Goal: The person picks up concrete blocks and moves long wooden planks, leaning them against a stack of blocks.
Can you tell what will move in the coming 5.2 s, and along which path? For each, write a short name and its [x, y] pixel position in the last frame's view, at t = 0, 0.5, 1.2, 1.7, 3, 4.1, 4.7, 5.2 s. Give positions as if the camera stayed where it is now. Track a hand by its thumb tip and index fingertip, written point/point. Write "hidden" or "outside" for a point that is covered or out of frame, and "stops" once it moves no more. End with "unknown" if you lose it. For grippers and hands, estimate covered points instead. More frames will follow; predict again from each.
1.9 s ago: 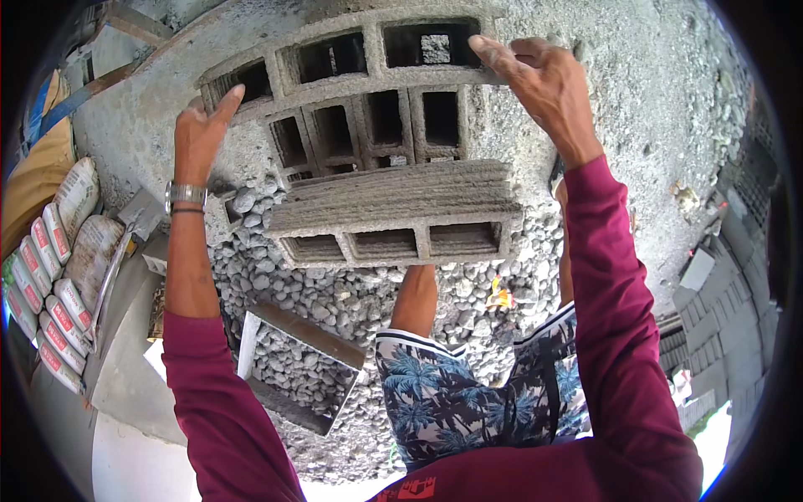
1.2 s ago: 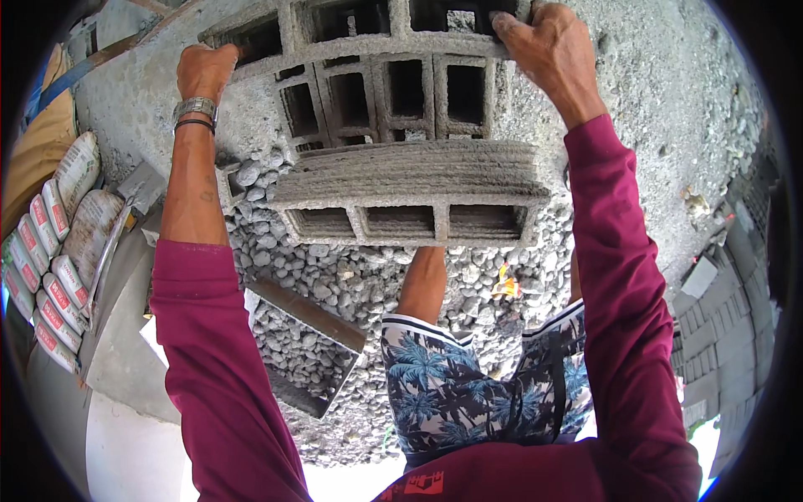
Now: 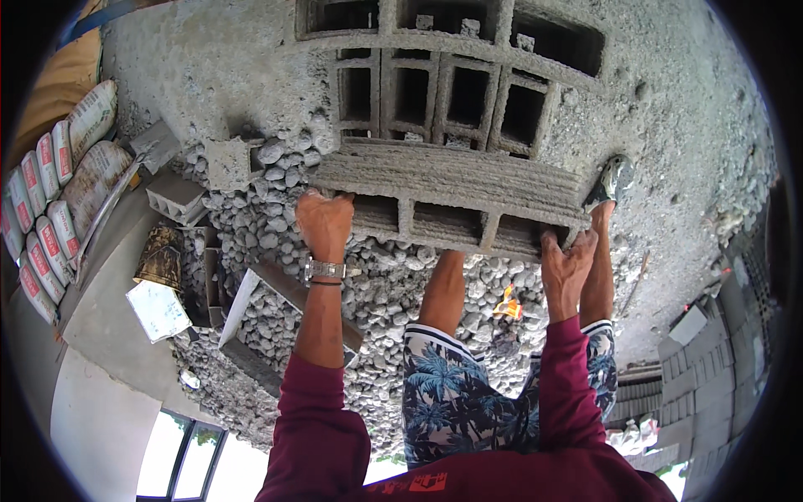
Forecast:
grey three-hole block-shaped stack of plates: [448, 207] [449, 204] [463, 227] [463, 136] [450, 83] [452, 81] [443, 81] [443, 79]
left hand: [340, 195]/[331, 209] [345, 193]/[336, 204] [347, 221]/[342, 217] [332, 126]/[312, 139] [372, 106]/[383, 79] [383, 93]/[367, 60] [342, 67]/[314, 76] [339, 78]/[321, 72]
right hand: [551, 235]/[568, 228] [557, 225]/[566, 223] [577, 244]/[582, 226] [594, 162]/[595, 165] [519, 131]/[518, 104] [521, 129]/[529, 106] [565, 108]/[566, 110] [542, 149]/[545, 111]

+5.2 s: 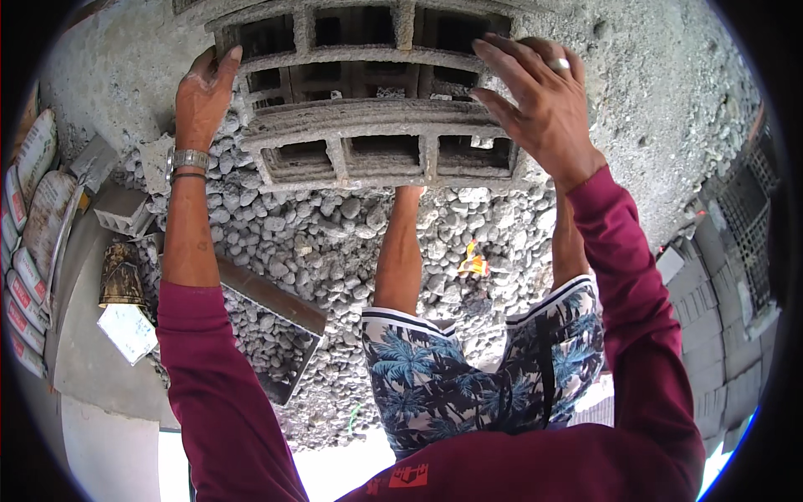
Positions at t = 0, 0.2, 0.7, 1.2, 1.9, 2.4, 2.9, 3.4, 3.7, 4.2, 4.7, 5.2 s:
grey three-hole block-shaped stack of plates: [381, 147] [381, 147] [381, 147] [382, 146] [380, 149] [342, 31] [353, 28] [358, 22] [356, 26] [352, 25] [356, 21] [344, 22]
left hand: [237, 51]/[222, 50] [240, 41]/[222, 54] [222, 48]/[213, 53] [284, 152]/[267, 156] [250, 157]/[234, 162] [215, 57]/[186, 62] [246, 81]/[258, 53] [250, 74]/[264, 53] [256, 78]/[264, 51] [229, 44]/[191, 58] [242, 50]/[207, 69] [215, 4]/outside
right hand: [486, 89]/[485, 44] [475, 72]/[467, 43] [479, 81]/[483, 43] [510, 150]/[526, 155] [530, 151]/[541, 174] [509, 62]/[541, 47] [457, 79]/[462, 53] [478, 75]/[469, 54] [475, 74]/[463, 53] [450, 71]/[452, 47] [452, 71]/[447, 45] outside

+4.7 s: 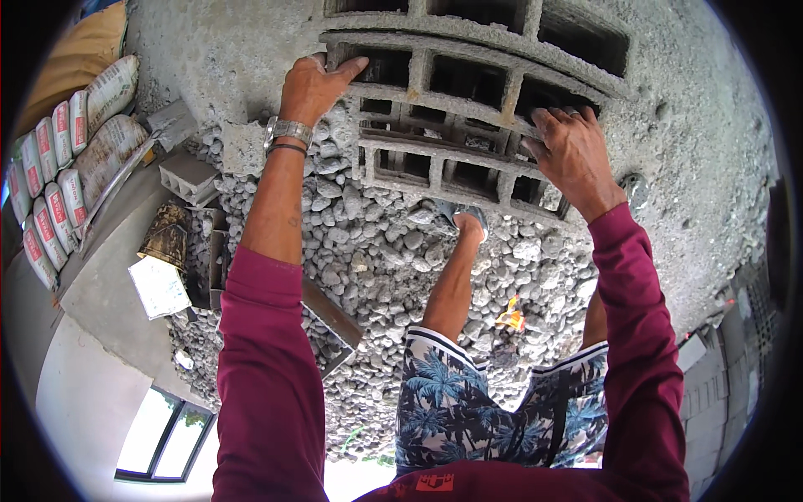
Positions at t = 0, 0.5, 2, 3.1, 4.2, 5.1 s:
grey three-hole block-shaped stack of plates: [470, 176] [470, 176] [471, 177] [456, 77] stops
left hand: [365, 74]/[325, 79] [357, 28]/[367, 3] [384, 157]/[367, 157] [368, 121]/[366, 81] [372, 99]/[373, 62] [319, 53]/[296, 57]
right hand: [537, 140]/[536, 117] [573, 79]/[574, 46] [561, 196]/[576, 215] [553, 161]/[561, 117] [565, 148]/[581, 120] [569, 155]/[596, 123]

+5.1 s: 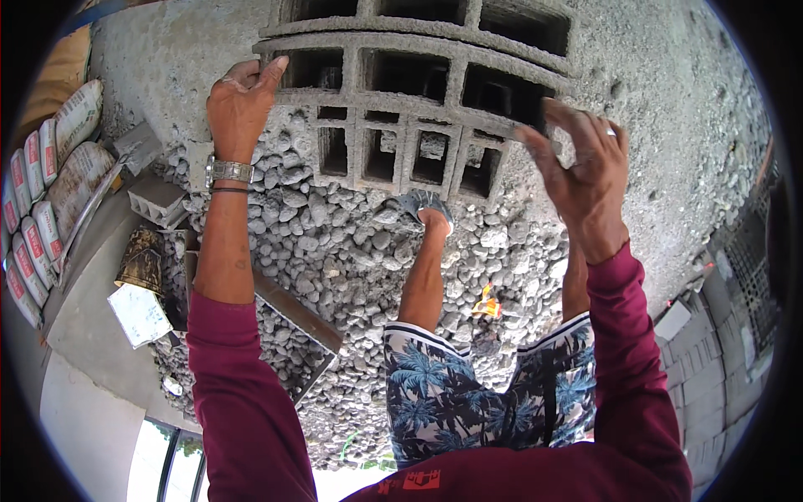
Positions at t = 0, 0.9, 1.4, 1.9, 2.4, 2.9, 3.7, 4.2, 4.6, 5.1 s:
thin grey ladder-shaped plate: [405, 73] [424, 179] [412, 137] [414, 132] [414, 132] [414, 132] hidden hidden hidden hidden
thin grey ladder-shaped plate: hidden hidden hidden hidden [407, 73] [431, 190] [418, 134] stops
left hand: [280, 61]/[259, 66] [311, 174]/[304, 174] [324, 114]/[316, 115] [289, 114]/[287, 114] [265, 67]/[253, 70] [335, 171]/[326, 172] [331, 121]/[317, 115] [323, 120]/[313, 112] [321, 118]/[314, 111] [342, 151]/[342, 131]
right hand: [524, 138]/[549, 106] [554, 190]/[563, 200] [517, 150]/[527, 157] [536, 153]/[537, 153] [552, 115]/[566, 126] [532, 210]/[539, 217] [515, 170]/[530, 166] [514, 160]/[526, 163] [514, 157]/[521, 160] [492, 175]/[491, 158]

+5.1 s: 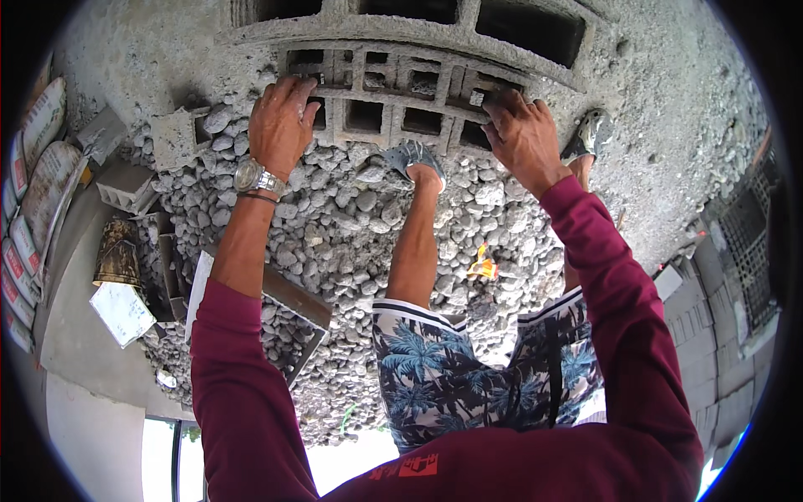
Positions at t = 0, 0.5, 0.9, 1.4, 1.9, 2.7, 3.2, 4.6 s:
thin grey ladder-shaped plate: [399, 74] [392, 76] [363, 82] hidden hidden hidden hidden hidden
left hand: [312, 104]/[311, 80] [307, 110]/[299, 83] [356, 227]/[338, 204] [664, 366]/[668, 341] [727, 366]/[723, 356] [745, 368]/[745, 361] [694, 377]/[695, 372] [619, 466]/[622, 466]
right hand: [491, 126]/[490, 106] [487, 135]/[490, 110] [616, 223]/[619, 211] [570, 385]/[562, 379] [511, 374]/[504, 371] [592, 363]/[587, 358] [589, 380]/[587, 375] [550, 379]/[550, 376]

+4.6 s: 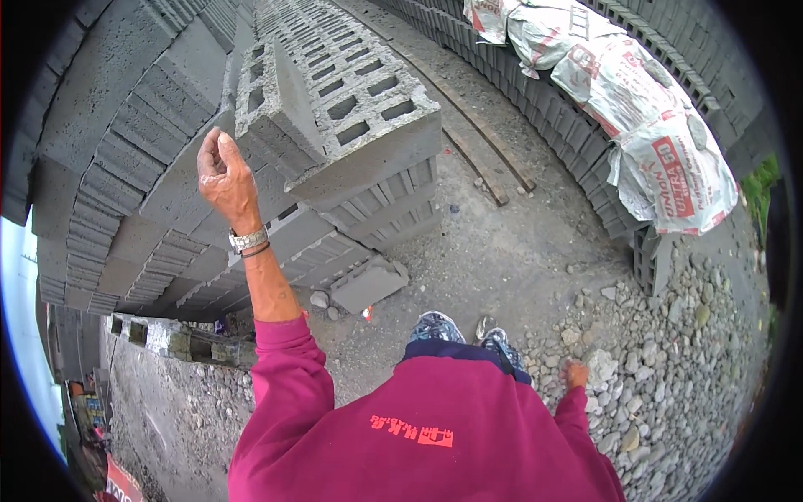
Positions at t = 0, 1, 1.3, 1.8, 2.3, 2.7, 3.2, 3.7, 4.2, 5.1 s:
left hand: [226, 136]/[217, 131] [257, 121]/[251, 117] [264, 117]/[248, 124] [486, 96]/[494, 109] [466, 116]/[462, 129] [482, 280]/[478, 283] [453, 252]/[456, 258] [459, 267]/[460, 278] [451, 280]/[453, 286] [447, 266]/[449, 273]
right hand: [570, 358]/[567, 362] [574, 245]/[576, 249] [562, 178]/[564, 183] [507, 66]/[501, 75] [588, 193]/[594, 192] [582, 182]/[586, 186] [533, 130]/[534, 134] [556, 167]/[561, 171] [543, 153]/[546, 159] [560, 167]/[563, 174]

